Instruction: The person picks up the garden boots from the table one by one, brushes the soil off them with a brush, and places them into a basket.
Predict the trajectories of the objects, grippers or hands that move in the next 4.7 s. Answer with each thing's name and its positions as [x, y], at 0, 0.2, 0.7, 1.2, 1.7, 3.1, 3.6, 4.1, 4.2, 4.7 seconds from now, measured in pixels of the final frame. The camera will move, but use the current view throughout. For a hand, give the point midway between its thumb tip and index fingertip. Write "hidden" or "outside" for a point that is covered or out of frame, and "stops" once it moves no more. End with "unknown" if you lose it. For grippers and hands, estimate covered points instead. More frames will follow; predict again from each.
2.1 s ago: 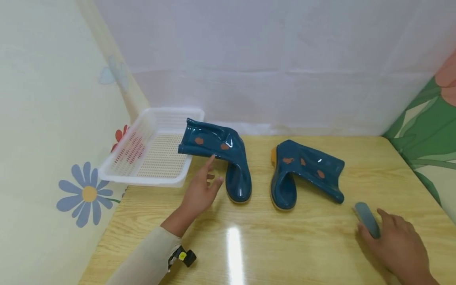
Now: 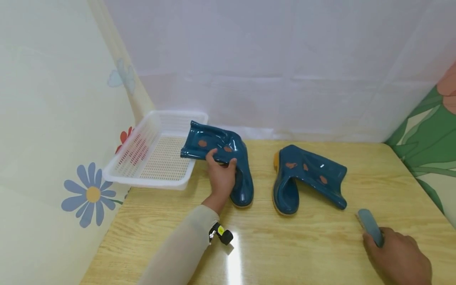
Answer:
dark teal rubber boot: [229, 154] [228, 154] [233, 153] [238, 161] [245, 173] [244, 179] stops
gray-blue scrub brush: [370, 227] [371, 227] [374, 225] [368, 218] [334, 208] [303, 203] [281, 201] [267, 199] [265, 199] [261, 197]
left hand: [217, 153] [217, 153] [223, 157] [223, 165] [226, 179] [226, 183] stops
right hand: [365, 237] [367, 238] [369, 233] [360, 223] [326, 209] [299, 207] [278, 205] [265, 203] [263, 203] [258, 201]

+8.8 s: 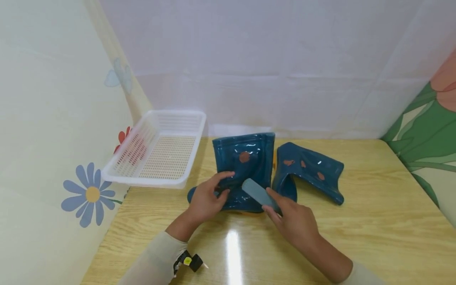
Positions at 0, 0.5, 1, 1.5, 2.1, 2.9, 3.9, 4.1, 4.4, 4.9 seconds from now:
gray-blue scrub brush: [260, 195] [264, 198] [263, 201] [259, 203] [259, 209] [257, 222] [259, 211] [259, 208] [258, 210] [254, 227]
right hand: [257, 199] [259, 202] [259, 204] [255, 206] [255, 212] [253, 224] [256, 213] [255, 213] [255, 215] [251, 227]

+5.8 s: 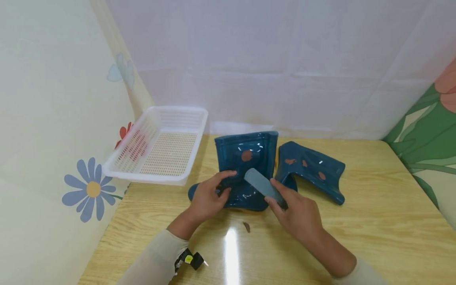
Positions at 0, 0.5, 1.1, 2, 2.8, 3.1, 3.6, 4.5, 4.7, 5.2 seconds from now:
gray-blue scrub brush: [265, 187] [261, 168] [263, 172] [266, 173] [267, 173] [263, 169] [268, 174] [269, 173] [265, 173] [271, 179]
right hand: [261, 190] [258, 173] [260, 176] [262, 177] [265, 178] [260, 173] [265, 178] [266, 178] [262, 177] [267, 181]

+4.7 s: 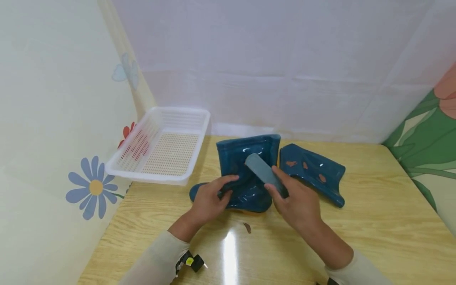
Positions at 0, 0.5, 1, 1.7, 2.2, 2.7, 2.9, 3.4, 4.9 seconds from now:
gray-blue scrub brush: [265, 173] [271, 180] [268, 176] [264, 195] [271, 189] [259, 205] [270, 188] [260, 205] [271, 207]
right hand: [263, 178] [267, 182] [265, 180] [260, 199] [266, 193] [257, 207] [265, 194] [257, 209] [266, 210]

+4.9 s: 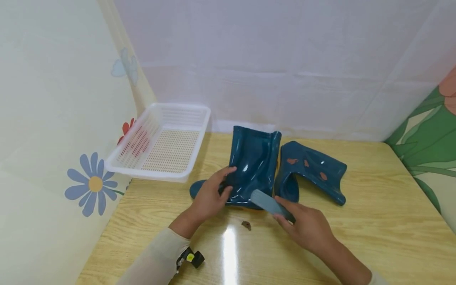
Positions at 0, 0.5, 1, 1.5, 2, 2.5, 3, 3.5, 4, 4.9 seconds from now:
dark teal rubber boot: [248, 174] [248, 178] [245, 181] [245, 181] [245, 181] [240, 180] [240, 177] [239, 178] [241, 178] [244, 173]
gray-blue scrub brush: [271, 205] [278, 208] [284, 208] [293, 205] [301, 204] stops
left hand: [226, 178] [227, 181] [232, 199] [236, 200] [235, 198] [227, 198] [251, 195] [255, 202] [253, 207] [248, 206]
right hand: [266, 208] [273, 210] [279, 210] [288, 207] [297, 206] stops

